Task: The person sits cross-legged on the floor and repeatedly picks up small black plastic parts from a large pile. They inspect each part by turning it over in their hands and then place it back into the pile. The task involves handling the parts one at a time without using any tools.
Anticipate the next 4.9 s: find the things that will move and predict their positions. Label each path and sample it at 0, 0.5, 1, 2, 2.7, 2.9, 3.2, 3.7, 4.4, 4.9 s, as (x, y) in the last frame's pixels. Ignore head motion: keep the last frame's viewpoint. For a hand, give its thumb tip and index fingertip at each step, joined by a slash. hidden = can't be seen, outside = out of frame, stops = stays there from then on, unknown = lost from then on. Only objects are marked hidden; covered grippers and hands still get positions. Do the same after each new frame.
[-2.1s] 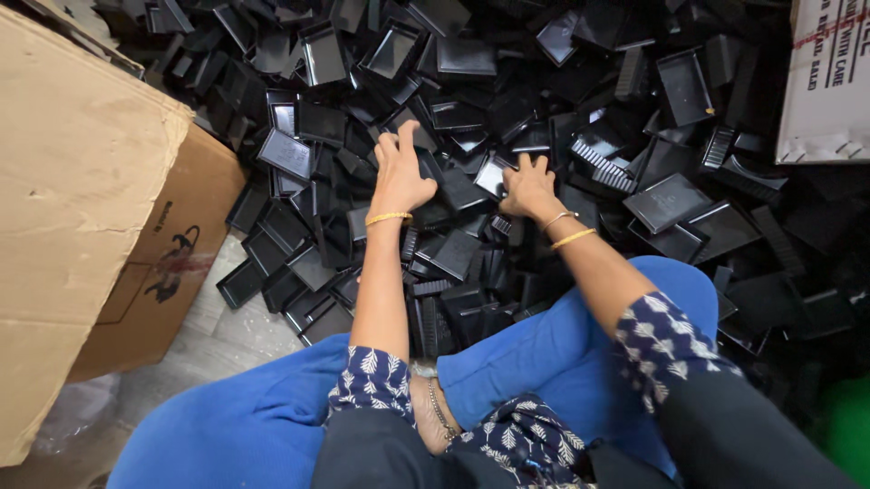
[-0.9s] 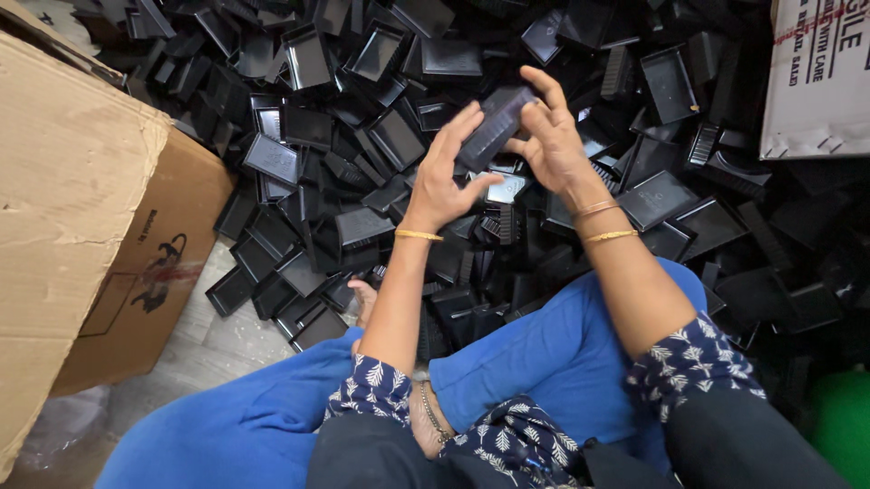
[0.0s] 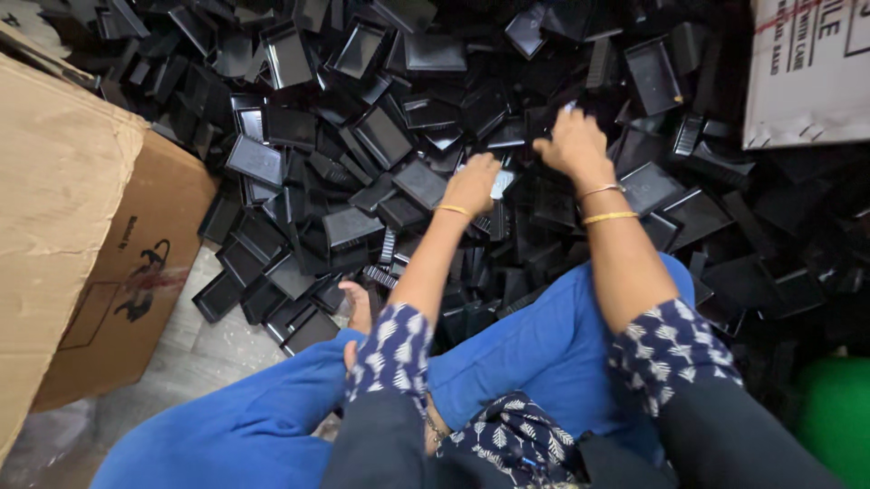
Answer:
ribbed black plastic case half: (555, 120) (560, 97) (530, 121) (514, 113) hidden hidden hidden hidden hidden hidden
black plastic case half: (487, 177) (486, 180) (511, 124) (509, 111) hidden hidden hidden hidden hidden hidden
black plastic case half: (420, 183) (420, 183) (420, 183) (420, 183) (428, 181) (418, 174) (396, 144) (463, 149) (473, 132) hidden
ribbed black plastic case half: hidden hidden hidden hidden (472, 187) (472, 187) (463, 163) (477, 142) (478, 130) hidden
left hand: (488, 193)/(499, 168) (480, 202)/(480, 173) (502, 157)/(488, 131) (509, 142)/(486, 114) (465, 197)/(446, 168) (445, 194)/(426, 159) (406, 166)/(383, 143) (465, 187)/(452, 142) (469, 161)/(454, 133) (456, 183)/(440, 149)
right hand: (531, 145)/(562, 109) (585, 87)/(589, 43) (559, 112)/(548, 64) (544, 91)/(539, 52) (525, 126)/(534, 106) (492, 191)/(472, 174) (479, 187)/(462, 147) (489, 165)/(486, 90) (499, 122)/(488, 95) outside

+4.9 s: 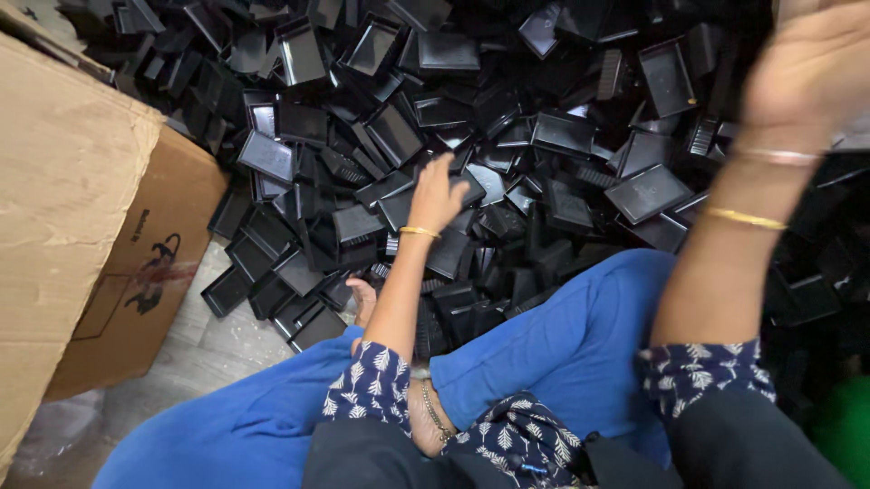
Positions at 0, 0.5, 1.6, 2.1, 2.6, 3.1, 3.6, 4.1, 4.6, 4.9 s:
black plastic case half: (462, 187) (452, 185) (488, 148) (497, 126) hidden hidden hidden hidden hidden hidden
ribbed black plastic case half: (563, 132) (562, 138) (503, 138) (503, 124) hidden hidden hidden hidden hidden hidden
left hand: (466, 183)/(451, 149) (449, 181)/(428, 161) (497, 183)/(483, 131) (489, 159)/(476, 131) (492, 166)/(484, 140) (515, 188)/(516, 172) (507, 193)/(504, 176) (517, 208)/(517, 190) (524, 217)/(525, 199) (532, 218)/(534, 202)
right hand: outside (555, 164)/(555, 145) (522, 135)/(530, 62) (529, 117)/(519, 83) (756, 31)/outside (637, 99)/(650, 82) (597, 166)/(614, 128) (701, 290)/(748, 260) unknown

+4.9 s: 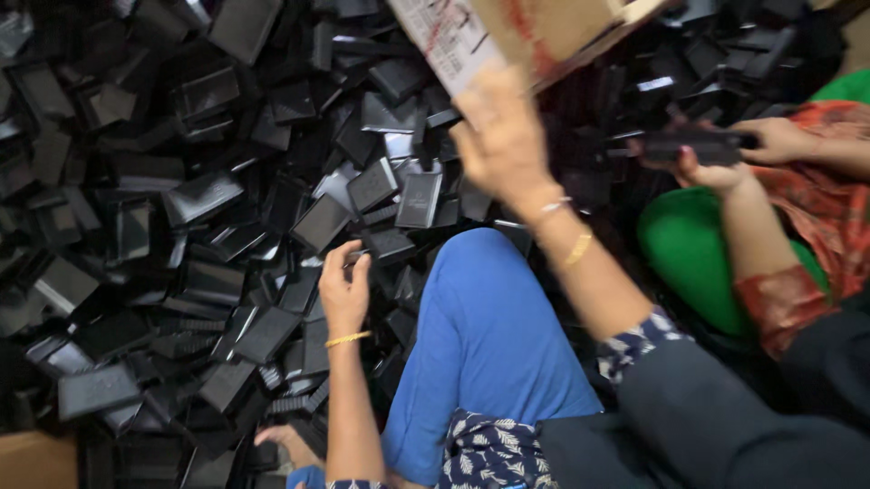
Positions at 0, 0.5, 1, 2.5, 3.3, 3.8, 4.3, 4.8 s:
ribbed black plastic case half: hidden (453, 149) (444, 150) (304, 225) (313, 224) (318, 209) hidden hidden
black plastic case half: hidden hidden (354, 278) (299, 243) (302, 231) (311, 209) hidden hidden
left hand: (364, 257)/(357, 245) (365, 259)/(355, 246) (388, 285)/(371, 271) (320, 263)/(301, 252) (327, 266)/(297, 236) (332, 255)/(289, 231) (289, 257)/(260, 241) (379, 268)/(343, 247)
right hand: (463, 128)/(472, 95) (428, 187)/(449, 170) (446, 182)/(443, 167) (318, 224)/(302, 189) (321, 214)/(303, 166) (332, 186)/(317, 164) (444, 57)/(429, 46) (382, 211)/(375, 157)

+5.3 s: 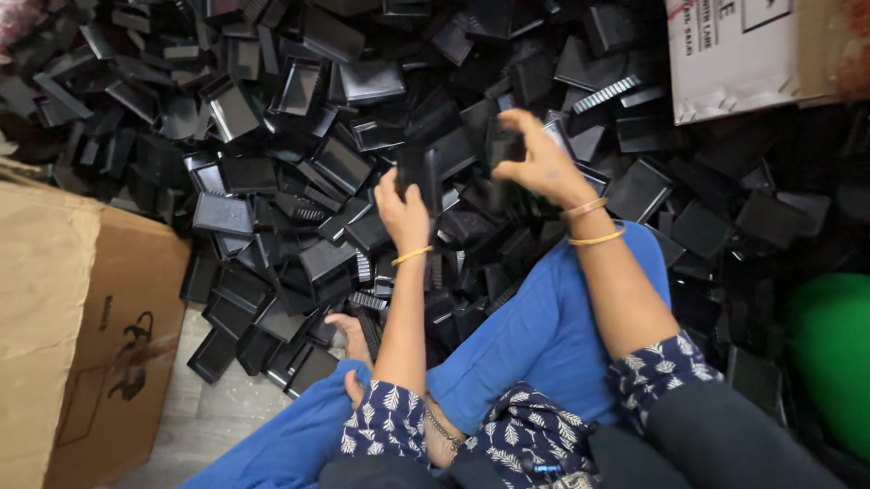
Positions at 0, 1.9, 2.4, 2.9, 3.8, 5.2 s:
black plastic case half: (417, 177) (665, 13) hidden hidden hidden hidden
ribbed black plastic case half: (504, 152) (669, 13) hidden hidden hidden hidden
ribbed black plastic case half: hidden (507, 140) (515, 133) (491, 98) (495, 82) (450, 159)
black plastic case half: hidden hidden hidden hidden (394, 171) (421, 172)
left hand: (421, 186)/(408, 170) (434, 169)/(412, 142) (426, 172)/(403, 142) (415, 189)/(400, 181) (413, 194)/(410, 188) (432, 197)/(417, 157)
right hand: (498, 169)/(503, 113) (676, 18)/(663, 17) (502, 168)/(501, 148) (494, 115)/(512, 107) (515, 112)/(528, 68) (458, 197)/(428, 136)

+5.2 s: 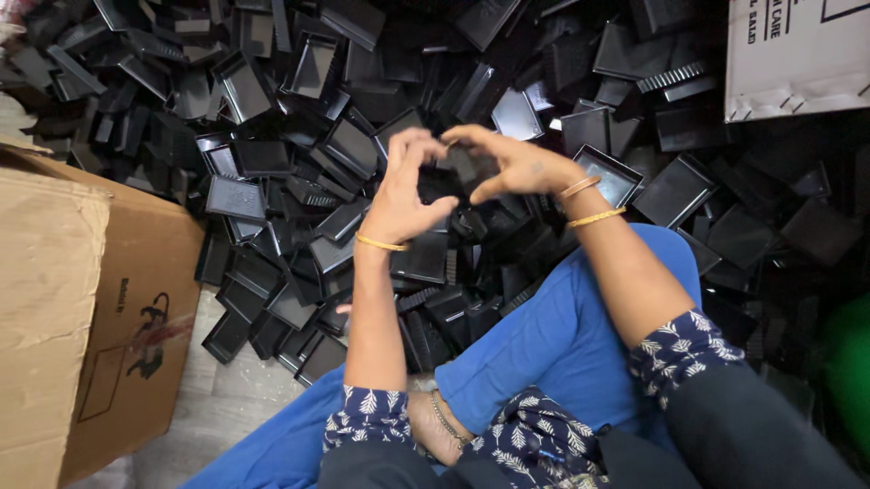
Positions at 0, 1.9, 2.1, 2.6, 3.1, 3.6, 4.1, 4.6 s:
black plastic case half: hidden (315, 248) (315, 248) (348, 210) (350, 144) (391, 190) (382, 177) hidden
ribbed black plastic case half: hidden (460, 193) (460, 193) (451, 166) (436, 153) (388, 187) (362, 169) hidden
left hand: (448, 200)/(434, 158) (354, 113)/(342, 64) (296, 180)/(283, 153) (352, 231)/(332, 212) (346, 184)/(331, 158) (391, 234)/(379, 182) (357, 202)/(337, 165) (327, 183)/(324, 170)
right hand: (476, 200)/(447, 133) (676, 13)/outside (495, 134)/(508, 110) (465, 169)/(470, 141) (457, 184)/(445, 139) (426, 210)/(412, 136) (401, 182)/(390, 147) (446, 117)/(449, 88)

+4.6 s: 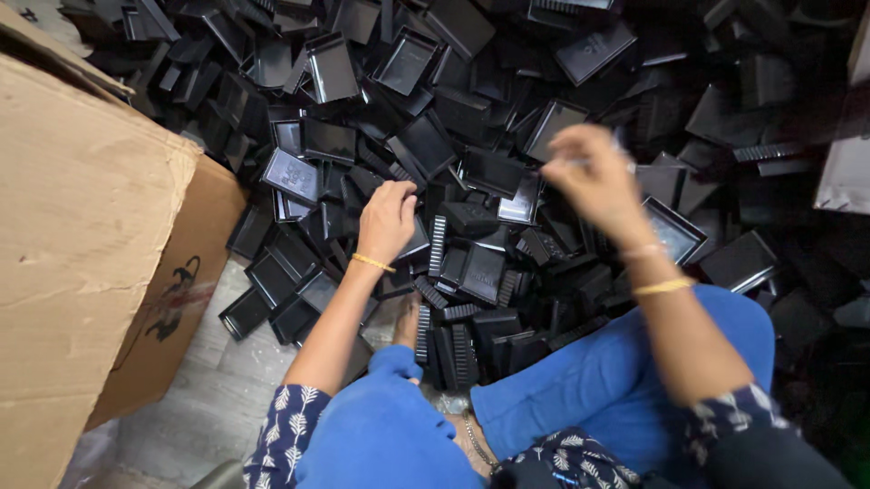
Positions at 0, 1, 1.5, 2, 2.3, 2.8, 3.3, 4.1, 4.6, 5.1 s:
ribbed black plastic case half: (493, 171) (540, 193) (488, 209) (489, 212) (489, 212) (500, 206) (485, 190) hidden hidden hidden
black plastic case half: hidden (388, 152) (422, 161) (462, 220) (482, 211) (490, 204) (484, 198) hidden hidden hidden
closed black plastic case: hidden hidden hidden hidden hidden hidden hidden (560, 235) (540, 231) hidden
left hand: (412, 196)/(412, 184) (407, 171)/(378, 139) (395, 181)/(396, 152) (477, 249)/(481, 205) (480, 257)/(483, 221) (494, 253)/(478, 206) (457, 216)/(444, 188) (457, 243)/(450, 213) (430, 256)/(430, 234) (429, 263)/(427, 242)
right hand: (559, 164)/(568, 138) (541, 213)/(569, 161) (494, 224)/(497, 179) (502, 209)/(496, 165) (509, 220)/(487, 170) (525, 190)/(507, 149) (493, 213)/(496, 167) (564, 237)/(582, 205) (541, 258)/(553, 229) unknown

